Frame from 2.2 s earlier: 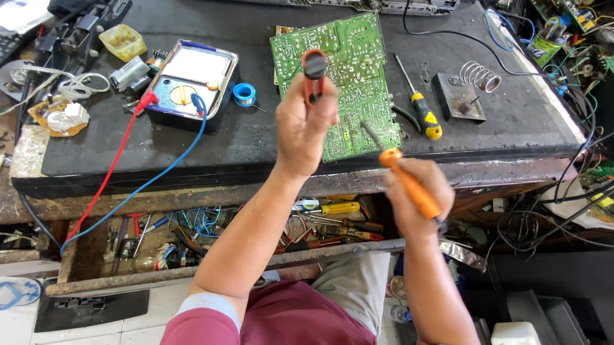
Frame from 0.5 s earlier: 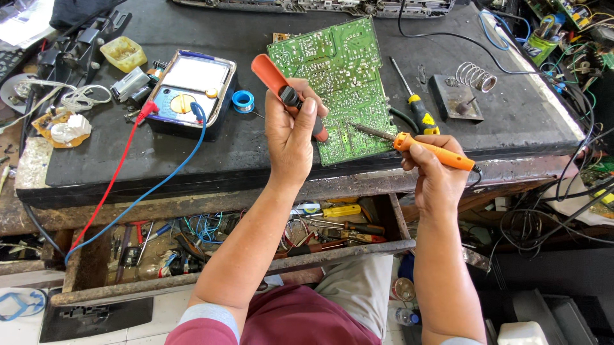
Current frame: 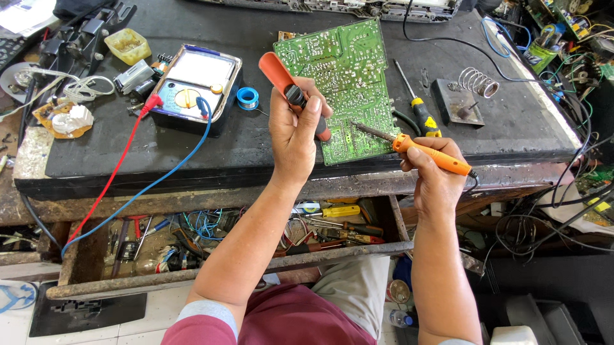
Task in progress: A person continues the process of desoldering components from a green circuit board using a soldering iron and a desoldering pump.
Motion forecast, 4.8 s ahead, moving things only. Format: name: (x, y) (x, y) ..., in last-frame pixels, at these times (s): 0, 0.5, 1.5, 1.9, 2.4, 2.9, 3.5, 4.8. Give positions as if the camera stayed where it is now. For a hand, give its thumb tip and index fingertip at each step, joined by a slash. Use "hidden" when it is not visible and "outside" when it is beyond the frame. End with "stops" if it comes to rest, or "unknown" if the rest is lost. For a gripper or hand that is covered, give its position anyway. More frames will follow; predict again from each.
orange soldering iron: (420, 151) (422, 151) (421, 151) (424, 143) (425, 141) (425, 141) (450, 150) (422, 153)
red and black desoldering pump: (296, 96) (297, 96) (300, 97) (306, 87) (310, 82) (314, 82) (340, 90) (312, 95)
left hand: (316, 99)/(313, 86) (316, 100)/(315, 86) (319, 101)/(317, 86) (323, 88)/(325, 77) (326, 83)/(326, 72) (333, 84)/(331, 74) (360, 105)/(367, 94) (330, 98)/(329, 84)
right hand: (411, 148)/(420, 143) (413, 149)/(422, 143) (411, 150)/(421, 141) (418, 145)/(422, 136) (420, 142)/(422, 133) (420, 142)/(423, 133) (444, 147)/(450, 137) (412, 153)/(422, 146)

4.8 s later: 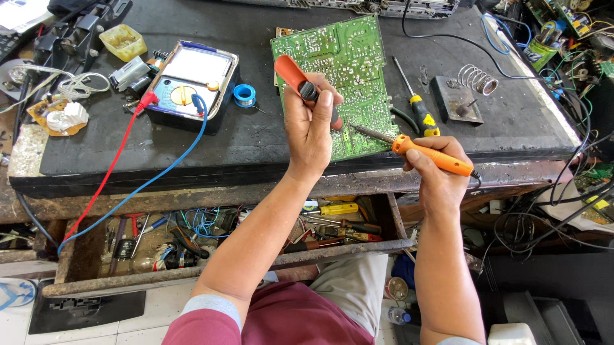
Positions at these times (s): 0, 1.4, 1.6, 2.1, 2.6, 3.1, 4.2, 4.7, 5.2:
red and black desoldering pump: (308, 91) (317, 82) (323, 83) (332, 161) (311, 119) (302, 88) (305, 89) (303, 88) (309, 89)
left hand: (326, 94)/(325, 80) (334, 86)/(333, 71) (340, 89)/(343, 79) (329, 155)/(342, 189) (327, 127)/(331, 121) (317, 89)/(316, 78) (322, 91)/(322, 77) (321, 88)/(320, 74) (329, 92)/(329, 81)

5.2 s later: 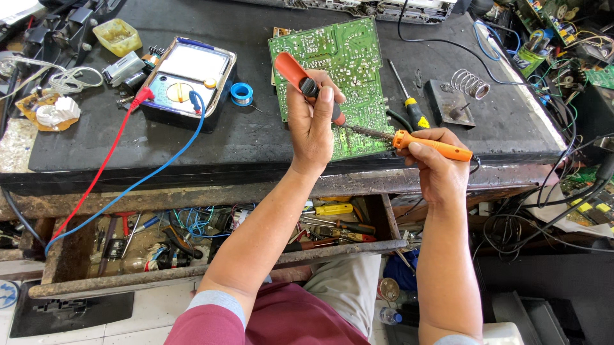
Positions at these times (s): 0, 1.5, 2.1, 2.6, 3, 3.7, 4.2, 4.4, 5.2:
orange soldering iron: (418, 145) (417, 157) (416, 154) (418, 150) (419, 146) (419, 147) (417, 147) (418, 148) (418, 157)
red and black desoldering pump: (309, 88) (304, 105) (307, 81) (308, 85) (310, 86) (312, 88) (310, 88) (316, 90) (332, 174)
left hand: (329, 91)/(329, 80) (324, 109)/(327, 101) (323, 83)/(322, 69) (325, 87)/(324, 73) (327, 90)/(327, 76) (331, 92)/(331, 76) (329, 89)/(330, 76) (334, 96)/(336, 84) (332, 177)/(340, 196)
right hand: (413, 145)/(417, 135) (407, 157)/(417, 149) (407, 155)/(416, 146) (412, 150)/(417, 141) (414, 147)/(417, 138) (413, 148)/(417, 138) (414, 149)/(418, 138) (413, 150)/(418, 138) (410, 156)/(418, 147)

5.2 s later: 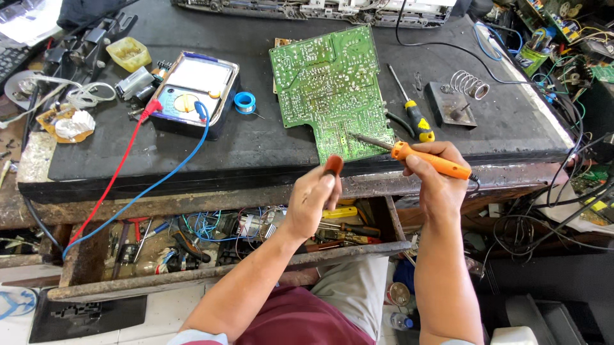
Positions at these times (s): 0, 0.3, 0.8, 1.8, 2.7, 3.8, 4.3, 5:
orange soldering iron: (417, 157) (418, 156) (414, 157) (418, 149) (434, 152) (418, 156) stops
red and black desoldering pump: (332, 175) (311, 134) (308, 87) (309, 91) (341, 94) (305, 107) (308, 97) (308, 98)
left hand: (332, 178)/(341, 196) (331, 145)/(334, 138) (324, 92)/(322, 76) (326, 96)/(324, 80) (357, 110)/(361, 97) (323, 111)/(322, 102) (324, 98)/(323, 89) (324, 101)/(323, 90)
right hand: (410, 156)/(418, 147) (409, 155)/(418, 145) (404, 157)/(415, 146) (412, 149)/(416, 141) (428, 150)/(434, 142) (410, 155)/(418, 147) stops

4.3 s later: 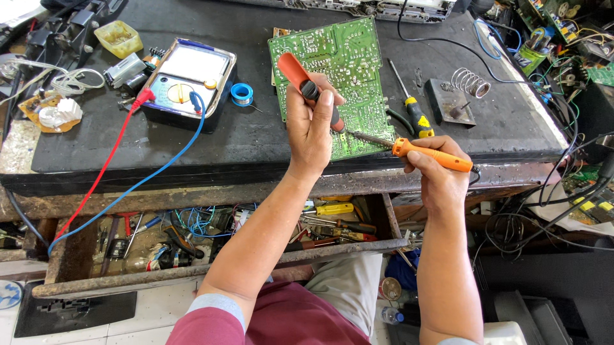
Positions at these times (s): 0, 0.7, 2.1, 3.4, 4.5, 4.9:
orange soldering iron: (418, 153) (418, 152) (419, 162) (419, 156) (419, 150) (436, 152)
red and black desoldering pump: (310, 91) (310, 93) (327, 176) (312, 92) (307, 90) (342, 95)
left hand: (326, 93)/(325, 83) (327, 96)/(325, 84) (329, 182)/(340, 197) (331, 95)/(329, 80) (323, 92)/(323, 78) (359, 110)/(364, 97)
right hand: (411, 153)/(417, 144) (411, 152)/(417, 143) (411, 161)/(420, 154) (410, 159)/(418, 147) (414, 153)/(418, 142) (427, 152)/(433, 141)

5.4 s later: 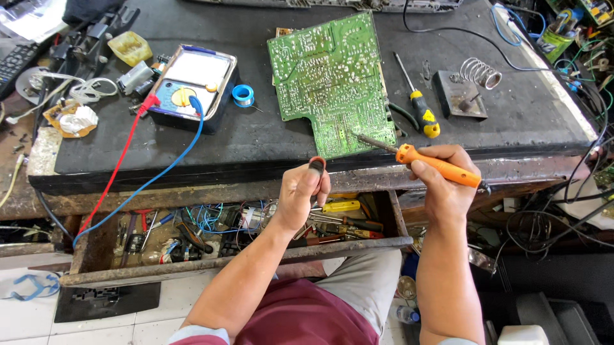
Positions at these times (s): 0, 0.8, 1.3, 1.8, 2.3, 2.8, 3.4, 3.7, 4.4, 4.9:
orange soldering iron: (423, 162) (421, 154) (419, 153) (419, 151) (426, 158) (422, 158) (420, 153) stops
red and black desoldering pump: (316, 174) (293, 99) (305, 95) (309, 92) (342, 109) (331, 174) (290, 106) (300, 94) (307, 92) (320, 92)
left hand: (315, 172)/(330, 196) (311, 103)/(312, 93) (322, 100)/(322, 83) (326, 100)/(326, 83) (356, 118)/(360, 110) (327, 183)/(335, 197) (310, 111)/(313, 104) (317, 97)/(316, 86) (323, 96)/(324, 80) (337, 100)/(341, 96)
right hand: (415, 162)/(426, 150) (410, 154)/(421, 146) (410, 153)/(419, 144) (411, 152)/(418, 142) (419, 156)/(429, 146) (413, 157)/(423, 150) (412, 152)/(421, 144) stops

